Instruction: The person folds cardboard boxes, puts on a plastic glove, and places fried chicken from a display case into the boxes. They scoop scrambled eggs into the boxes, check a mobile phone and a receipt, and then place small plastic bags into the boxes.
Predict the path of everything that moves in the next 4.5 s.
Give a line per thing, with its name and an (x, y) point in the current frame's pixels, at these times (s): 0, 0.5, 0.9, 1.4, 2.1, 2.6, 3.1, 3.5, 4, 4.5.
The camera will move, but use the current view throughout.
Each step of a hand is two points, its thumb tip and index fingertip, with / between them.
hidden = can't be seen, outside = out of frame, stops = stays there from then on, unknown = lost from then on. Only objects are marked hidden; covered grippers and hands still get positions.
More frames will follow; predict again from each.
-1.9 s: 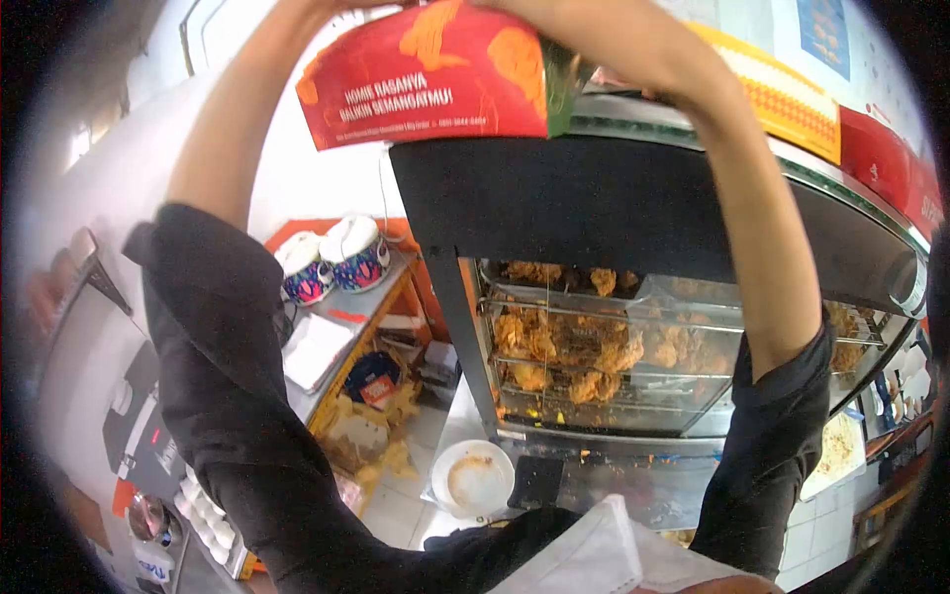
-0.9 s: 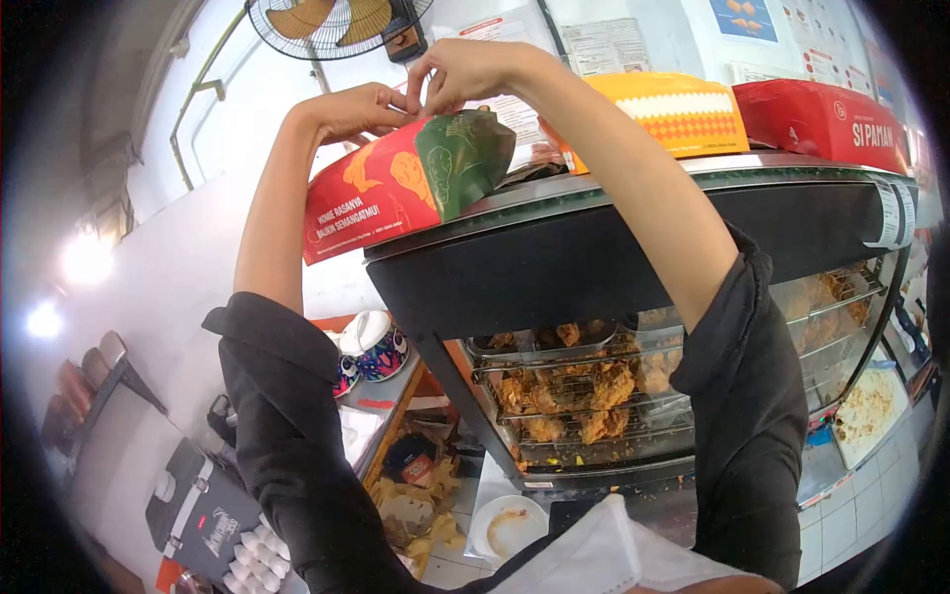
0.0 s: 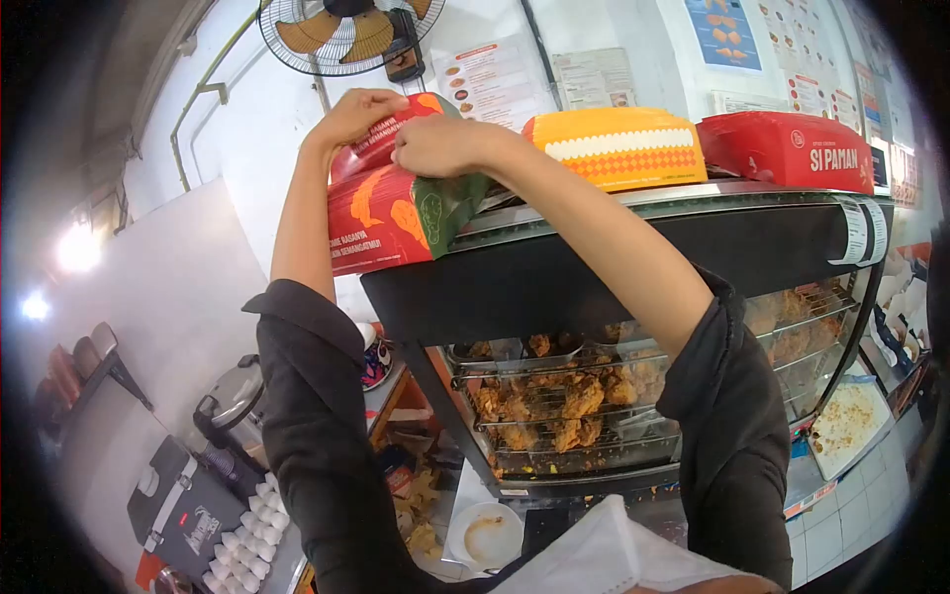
red and green cardboard meal box: (382, 131) (341, 53) (474, 144) outside outside hidden outside (237, 564) (251, 521) (393, 563)
stack of nested red cardboard boxes: (389, 125) (351, 45) (510, 134) (559, 559) (593, 520) (412, 299) (397, 94) (412, 187) (380, 200) hidden
left hand: (407, 103)/(409, 111) (337, 23)/(330, 28) (571, 273)/(557, 266) (647, 591)/(634, 564) outside unknown
right hand: (395, 155)/(411, 154) (416, 110)/(403, 118) (562, 161)/(520, 154) (643, 586)/(620, 507) (659, 573)/(664, 499) (628, 86)/(640, 1) (448, 66)/(478, 46) (441, 159)/(441, 143) (353, 145)/(367, 132) (461, 577)/(442, 534)

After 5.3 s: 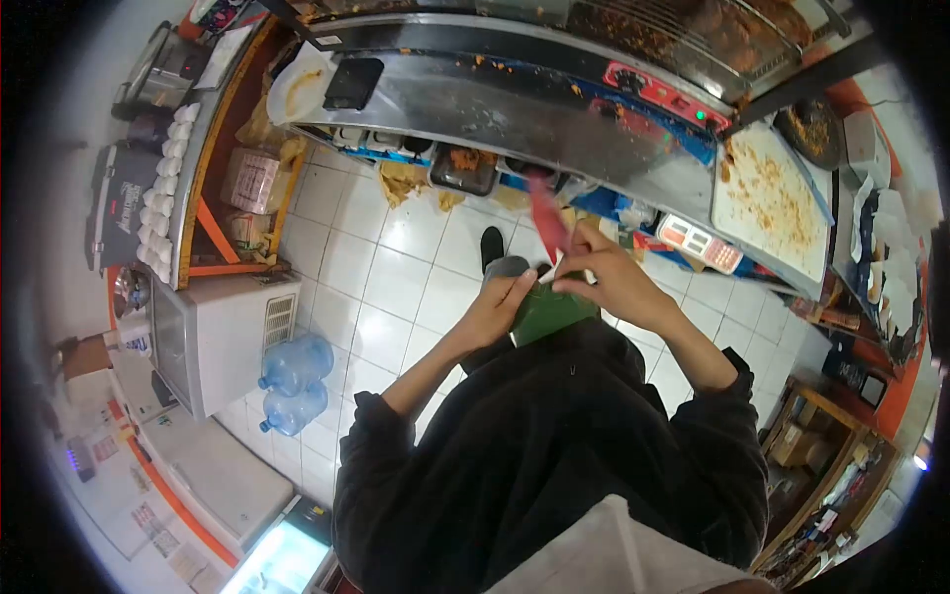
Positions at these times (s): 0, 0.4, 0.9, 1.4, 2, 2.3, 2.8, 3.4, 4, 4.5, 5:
red and green cardboard meal box: (552, 282) (520, 235) (539, 243) (577, 253) (649, 164) (671, 158) stops
left hand: (531, 273)/(528, 296) (568, 317)/(562, 296) (486, 238)/(488, 214) (538, 229)/(541, 191) (628, 137)/(601, 114) outside outside outside (808, 139)/(818, 103) (737, 118)/(757, 109) outside
right hand: (564, 276)/(566, 263) (581, 278)/(593, 244) (607, 217)/(617, 197) (580, 176)/(567, 151) (754, 175)/(753, 157) (763, 132)/(759, 109) (828, 123)/(825, 107) (890, 130)/(884, 118) unknown

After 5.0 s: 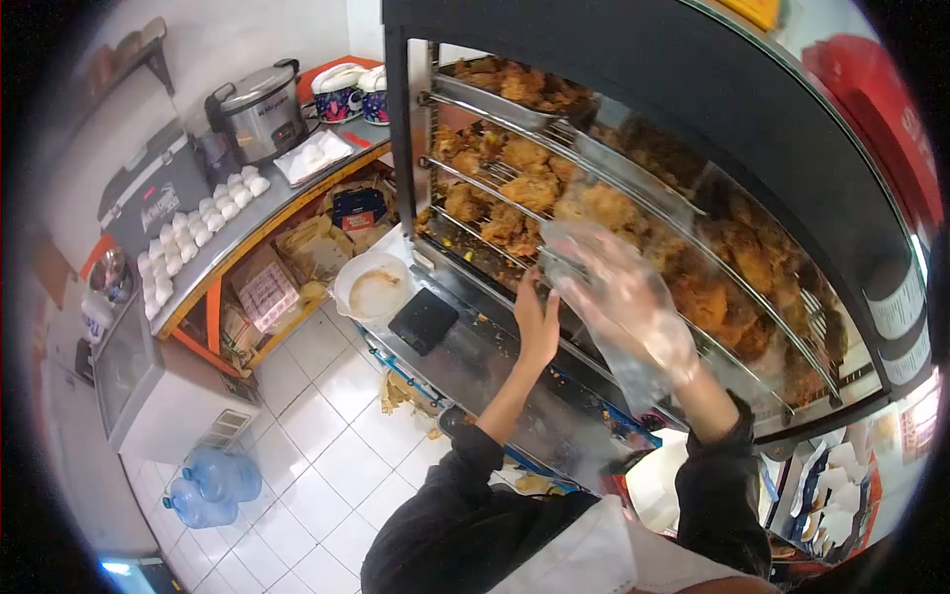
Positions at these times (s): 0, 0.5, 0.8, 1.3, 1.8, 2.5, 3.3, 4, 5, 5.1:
red and green cardboard meal box: (656, 483) (656, 483) (656, 483) (656, 483) (656, 483) (656, 483) (657, 478) (646, 477) (383, 298) (369, 261)
sliding glass door: (623, 238) (682, 268) stops
left hand: (554, 286)/(534, 264) (520, 309)/(512, 287) (480, 327)/(487, 312) (467, 330)/(483, 322) (455, 352)/(466, 345) (590, 462)/(592, 440) (622, 482)/(624, 445) (608, 462)/(612, 443) (357, 328)/(345, 316) (346, 297)/(328, 286)
right hand: (578, 275)/(570, 237) (483, 134)/(471, 115) (488, 140)/(473, 119) (434, 125)/(457, 120) (440, 151)/(449, 136) (460, 155)/(469, 140) (459, 131)/(459, 111) (454, 159)/(456, 127) (448, 142)/(462, 127) (446, 122)/(459, 126)

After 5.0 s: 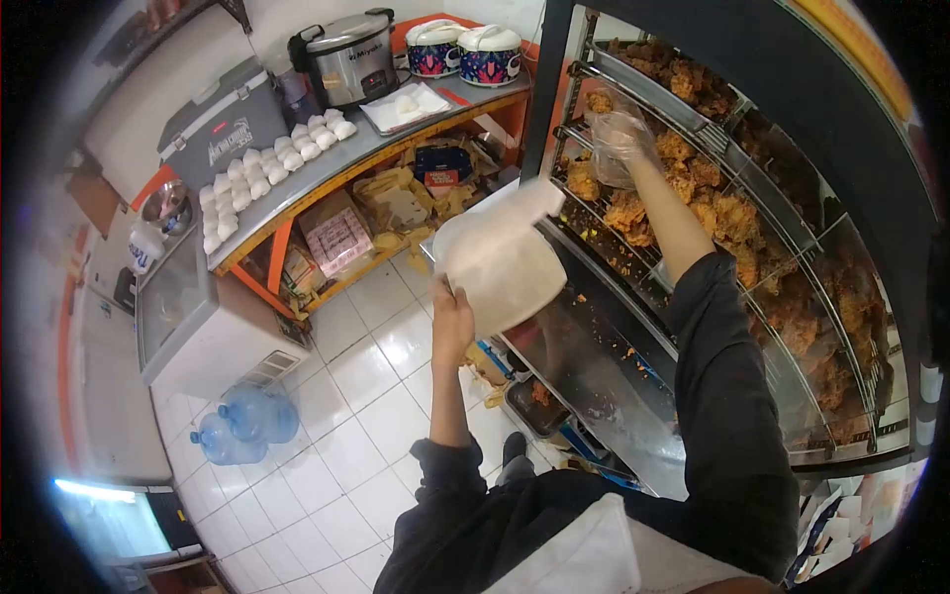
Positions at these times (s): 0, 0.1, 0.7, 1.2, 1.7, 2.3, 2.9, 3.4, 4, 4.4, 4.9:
red and green cardboard meal box: (499, 264) (496, 224) (520, 198) (523, 221) (585, 322) (711, 477) (722, 486) stops
sliding glass door: (824, 342) (824, 342) (824, 342) (824, 342) (824, 342) (824, 342) (800, 379) (722, 271) (660, 237) (647, 194) (647, 194)
left hand: (463, 292)/(450, 276) (459, 258)/(439, 242) (484, 226)/(454, 223) (472, 237)/(465, 233) (509, 302)/(508, 287) (699, 446)/(694, 435) (811, 398)/(802, 363) (789, 338)/(772, 305) (788, 318)/(773, 281) (795, 328)/(788, 296) (643, 420)/(658, 389)
right hand: (588, 118)/(600, 106) (595, 98)/(602, 105) (577, 120)/(587, 106) (543, 238)/(520, 203) (758, 347)/(732, 310) (786, 507)/(790, 498) (809, 480)/(809, 472) (807, 425)/(800, 418) (808, 420)/(801, 416) (834, 436)/(830, 431) (829, 382)/(852, 392)

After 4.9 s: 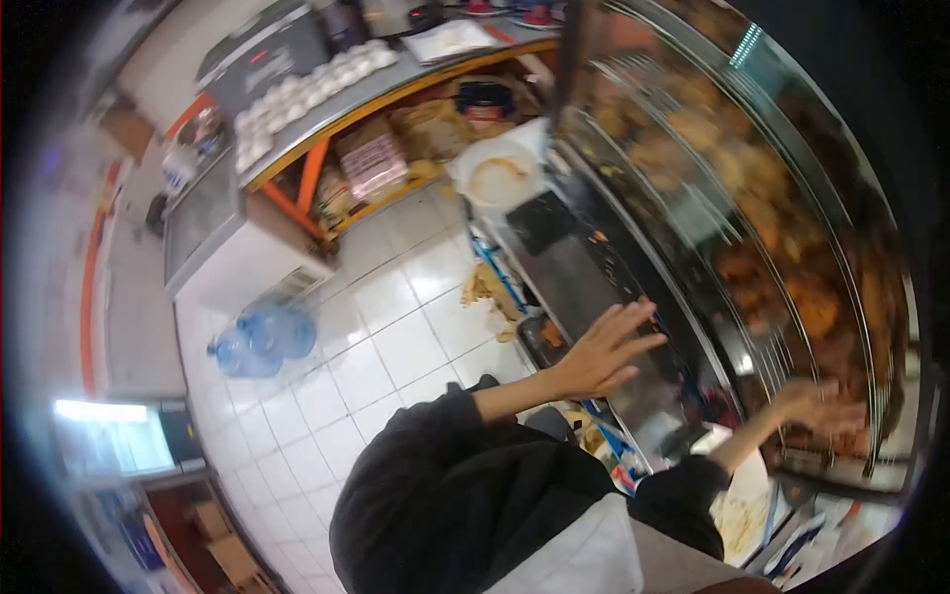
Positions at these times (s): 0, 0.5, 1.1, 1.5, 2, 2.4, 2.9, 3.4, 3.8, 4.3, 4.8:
paper-wrapped rice ball: hidden (243, 119) (255, 129) (313, 162) (492, 272) (726, 475) (707, 464) (707, 464) hidden hidden hidden
short white order receipt: hidden hidden hidden hidden hidden hidden hidden (811, 455) (714, 475) hidden hidden
long white order receipt: hidden hidden hidden hidden hidden hidden hidden (831, 556) outside outside outside
left hand: (636, 361)/(656, 330) (368, 168)/(373, 157) (273, 141)/(256, 142) (308, 150)/(296, 144) (484, 242)/(506, 259) (716, 478)/(731, 458) (802, 502)/(832, 488) (770, 495)/(781, 482) (718, 478)/(732, 470) (769, 590)/(776, 584) outside
right hand: (839, 375)/(862, 395) (681, 134)/(715, 120) (501, 18)/(518, 6) (771, 208)/(789, 220) (801, 330)/(838, 365) (801, 517)/(818, 509) unknown

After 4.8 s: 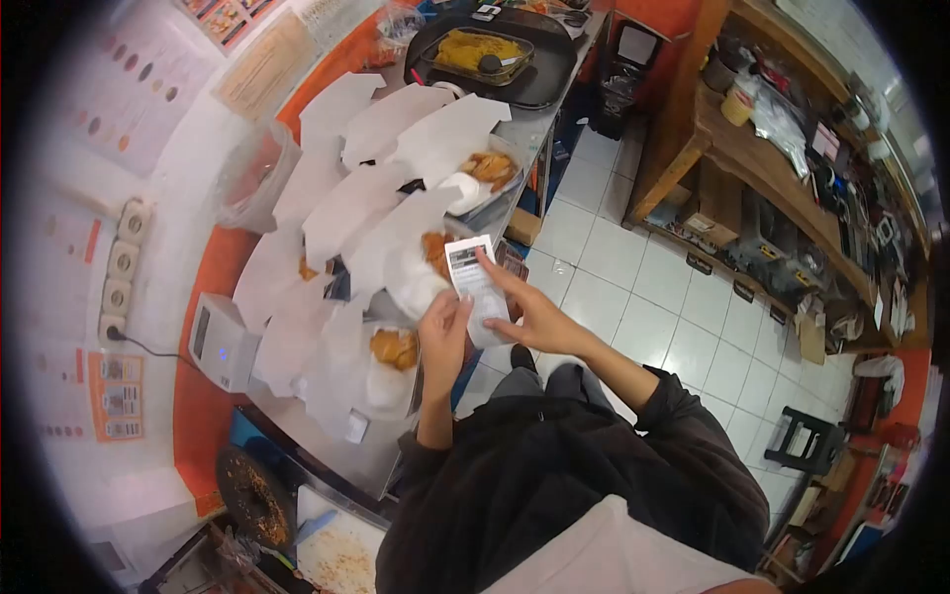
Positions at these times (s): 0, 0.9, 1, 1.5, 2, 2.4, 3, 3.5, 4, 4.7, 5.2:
long white order receipt: (478, 287) (524, 124) (515, 130) (508, 111) stops
dark translucent food cover: (490, 59) (490, 59) (490, 59) (492, 64) (477, 13) (420, 21) (413, 33) stops
gray serving scoop: (491, 64) (491, 64) (491, 64) (491, 64) (490, 63) (490, 63) (492, 65) (504, 42) (494, 54) stops
left hand: (464, 298)/(464, 284) (522, 132)/(515, 127) (511, 137)/(502, 138) (541, 101)/(541, 104) outside outside (487, 83)/(493, 84) (492, 68)/(501, 74) (494, 70)/(503, 76) stops
right hand: (497, 315)/(490, 249) (465, 81)/(457, 77) (467, 80)/(460, 76) (552, 77)/(546, 77) (538, 37)/(532, 38) (510, 54)/(508, 52) (501, 52)/(497, 50) (517, 42)/(514, 40) (500, 44)/(502, 50) stops

